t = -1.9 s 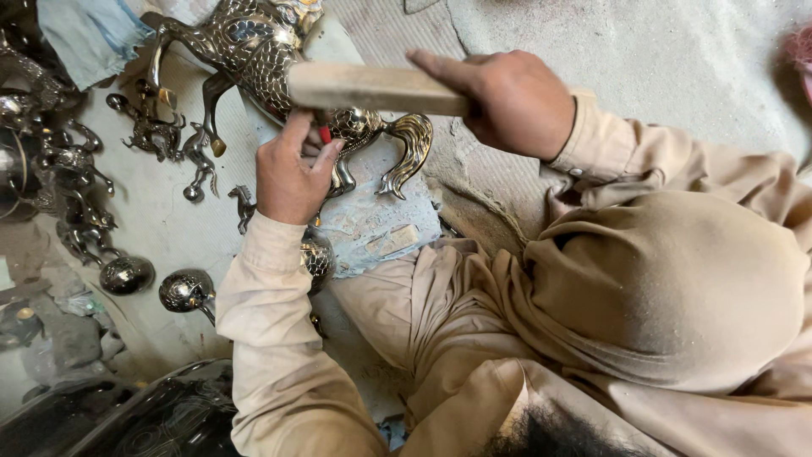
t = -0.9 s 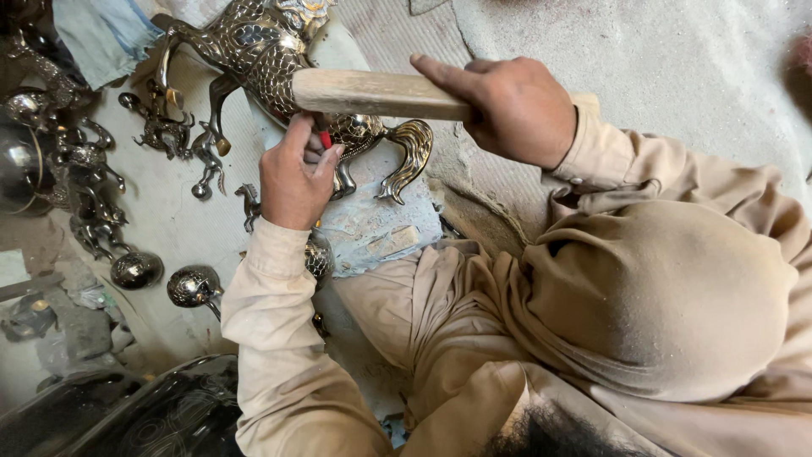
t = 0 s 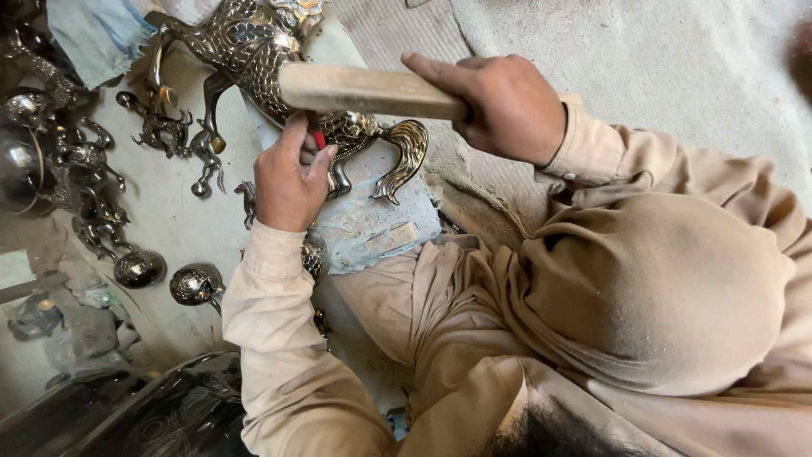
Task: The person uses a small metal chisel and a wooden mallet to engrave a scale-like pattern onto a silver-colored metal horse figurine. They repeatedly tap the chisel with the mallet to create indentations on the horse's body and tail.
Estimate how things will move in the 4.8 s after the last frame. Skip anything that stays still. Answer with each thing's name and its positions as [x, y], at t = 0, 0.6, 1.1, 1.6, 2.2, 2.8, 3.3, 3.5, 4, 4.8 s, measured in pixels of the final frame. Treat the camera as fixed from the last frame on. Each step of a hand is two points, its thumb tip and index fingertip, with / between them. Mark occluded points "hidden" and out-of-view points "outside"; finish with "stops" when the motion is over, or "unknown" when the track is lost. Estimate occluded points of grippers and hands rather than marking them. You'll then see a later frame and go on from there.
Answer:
wooden mallet stick: [429, 96] [429, 102] [410, 94] [402, 97] [399, 116] [385, 112] [382, 109] [386, 113] [387, 119] [406, 130]
small chisel with red band: [317, 137] [319, 145] [316, 149] [311, 159] [311, 168] [308, 170] [306, 175] [305, 177] [309, 177] [315, 182]
left hand: [334, 148]/[312, 111] [334, 157]/[313, 124] [333, 163]/[316, 130] [327, 171]/[313, 141] [323, 175]/[314, 147] [327, 177]/[310, 156] [323, 181]/[308, 159] [325, 182]/[309, 162] [321, 185]/[312, 164] [330, 186]/[316, 179]
right hand: [457, 113]/[408, 56] [457, 114]/[404, 65] [447, 111]/[391, 54] [436, 121]/[382, 53] [438, 126]/[377, 77] [422, 125]/[367, 75] [426, 127]/[371, 69] [426, 130]/[369, 74] [431, 135]/[366, 78] [443, 130]/[377, 95]

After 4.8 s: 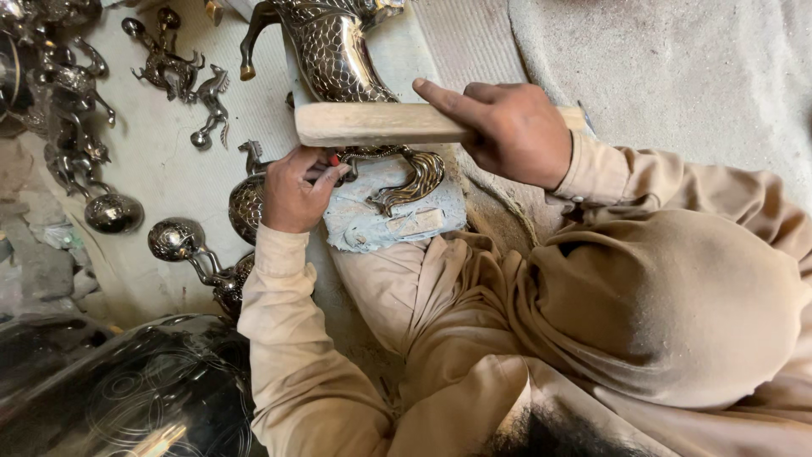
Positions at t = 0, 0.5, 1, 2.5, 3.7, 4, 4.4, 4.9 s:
wooden mallet stick: [439, 123] [438, 124] [435, 119] [482, 51] [418, 117] [404, 146] [403, 129] [436, 101]
small chisel with red band: [334, 160] [334, 161] [332, 163] [269, 307] [321, 225] [315, 190] [331, 173] [332, 175]
large engraved metal horse figurine: [340, 74] [340, 74] [340, 74] [321, 107] [275, 181] stops
left hand: [347, 167]/[336, 158] [346, 170]/[338, 153] [343, 172]/[339, 152] [278, 308]/[290, 303] [338, 225]/[330, 216] [340, 194]/[321, 186] [355, 181]/[331, 163] [354, 181]/[333, 170]
right hand: [473, 130]/[420, 84] [466, 139]/[421, 85] [468, 141]/[435, 83] [469, 135]/[473, 86] [444, 166]/[412, 99] [440, 174]/[401, 127] [434, 145]/[363, 91] [432, 115]/[356, 88]

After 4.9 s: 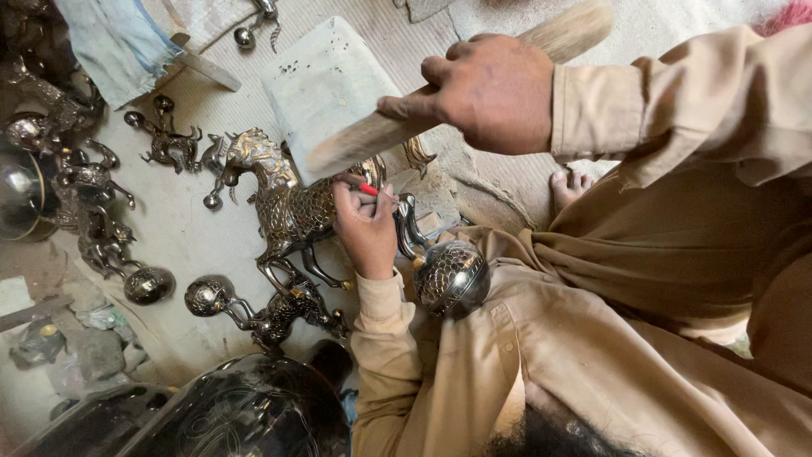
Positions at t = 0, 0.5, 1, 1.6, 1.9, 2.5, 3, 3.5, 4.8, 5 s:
wooden mallet stick: [457, 94] [446, 102] [444, 115] [459, 114] [455, 115] [458, 114] [457, 118] [448, 121] [462, 118] [465, 117]
left hand: [387, 189]/[366, 183] [391, 190]/[372, 181] [391, 195]/[380, 181] [394, 190]/[381, 190] [392, 193]/[382, 186] [392, 194]/[382, 181] stops
right hand: [455, 108]/[381, 100] [460, 117]/[384, 93] [466, 129]/[404, 98] [465, 127]/[405, 108] [465, 131]/[409, 96] [468, 126]/[430, 100] [463, 129]/[429, 104] [464, 137]/[442, 109] [471, 126]/[414, 98] [470, 121]/[418, 98]

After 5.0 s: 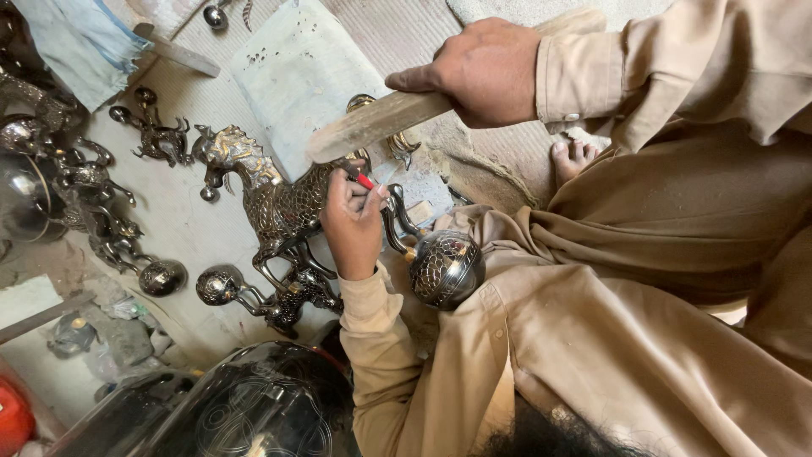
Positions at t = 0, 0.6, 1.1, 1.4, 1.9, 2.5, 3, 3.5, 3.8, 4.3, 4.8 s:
wooden mallet stick: [447, 91] [441, 101] [430, 95] [422, 98] [451, 66] [493, 55] [523, 113] [558, 102] stops
small chisel with red band: [364, 180] [361, 179] [345, 188] [340, 189] [381, 176] [389, 177] [360, 195] [470, 186] [458, 175] stops
large engraved metal horse figurine: [302, 201] [302, 201] [302, 201] [302, 201] [302, 201] [302, 201] [302, 201] [302, 201] [326, 187] [323, 193] [321, 194]
left hand: [381, 189]/[364, 165] [380, 189]/[362, 165] [369, 189]/[348, 173] [362, 185]/[340, 172] [402, 184]/[379, 160] [403, 187]/[389, 164] [379, 191]/[357, 177] [477, 206]/[450, 184] [431, 235]/[401, 225] [427, 231]/[407, 215] [426, 232]/[406, 216]
right hand: [453, 95]/[392, 76] [462, 111]/[390, 80] [455, 109]/[393, 76] [454, 120]/[388, 87] [468, 120]/[406, 66] [503, 92]/[426, 69] [531, 120]/[512, 112] [474, 208]/[449, 211] [452, 198]/[433, 192] [440, 188]/[447, 184] [443, 194]/[448, 190]

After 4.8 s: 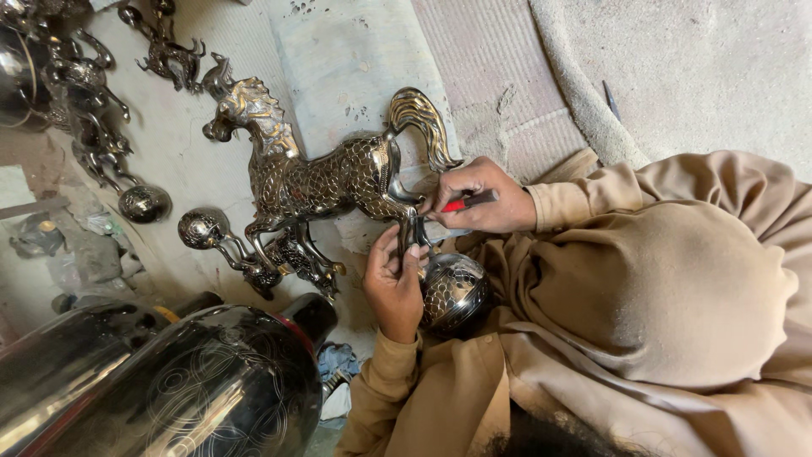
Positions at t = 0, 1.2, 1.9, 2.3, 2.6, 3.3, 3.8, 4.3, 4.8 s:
wooden mallet stick: [574, 165] [574, 165] [530, 191] [514, 201] [572, 185] [531, 135] [523, 133] [520, 146] [522, 143]
small chisel with red band: [458, 204] [461, 211] [426, 245] [353, 217] [390, 206] [400, 198] [398, 203] [401, 211] [398, 212]
left hand: [413, 248]/[399, 225] [416, 250]/[403, 227] [404, 246]/[411, 235] [379, 221]/[352, 202] [403, 215]/[388, 189] [410, 210]/[397, 185] [407, 212]/[396, 192] [408, 217]/[403, 196] [408, 220]/[399, 200]
right hand: [441, 219]/[447, 217] [444, 226]/[450, 223] [467, 251]/[453, 232] [503, 210]/[486, 198] [570, 186]/[549, 172] [539, 149]/[497, 112] [539, 151]/[495, 102] [529, 149]/[489, 129] [537, 152]/[493, 118]

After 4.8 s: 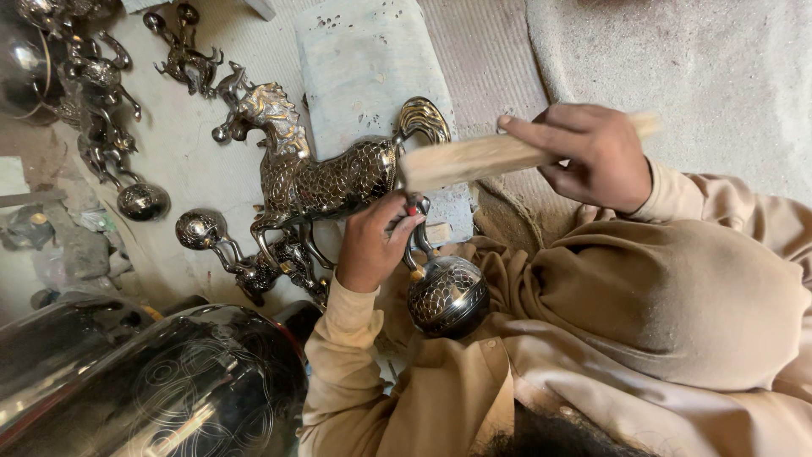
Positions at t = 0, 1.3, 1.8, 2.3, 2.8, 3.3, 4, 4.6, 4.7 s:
wooden mallet stick: [533, 149] [527, 148] [515, 145] [522, 146] [503, 147] [519, 139] [489, 142] [490, 136] [514, 134]
small chisel with red band: [411, 208] [404, 211] [406, 216] [403, 218] stops
left hand: [420, 216]/[413, 197] [416, 221]/[409, 203] [415, 224]/[411, 201] [414, 227]/[408, 207] stops
right hand: [545, 159]/[509, 123] [527, 149]/[489, 125] [531, 159]/[489, 117] [530, 156]/[479, 127] [520, 169]/[472, 122] [515, 147]/[468, 119] [512, 161]/[457, 116] [513, 152]/[455, 120] [506, 149]/[450, 127]

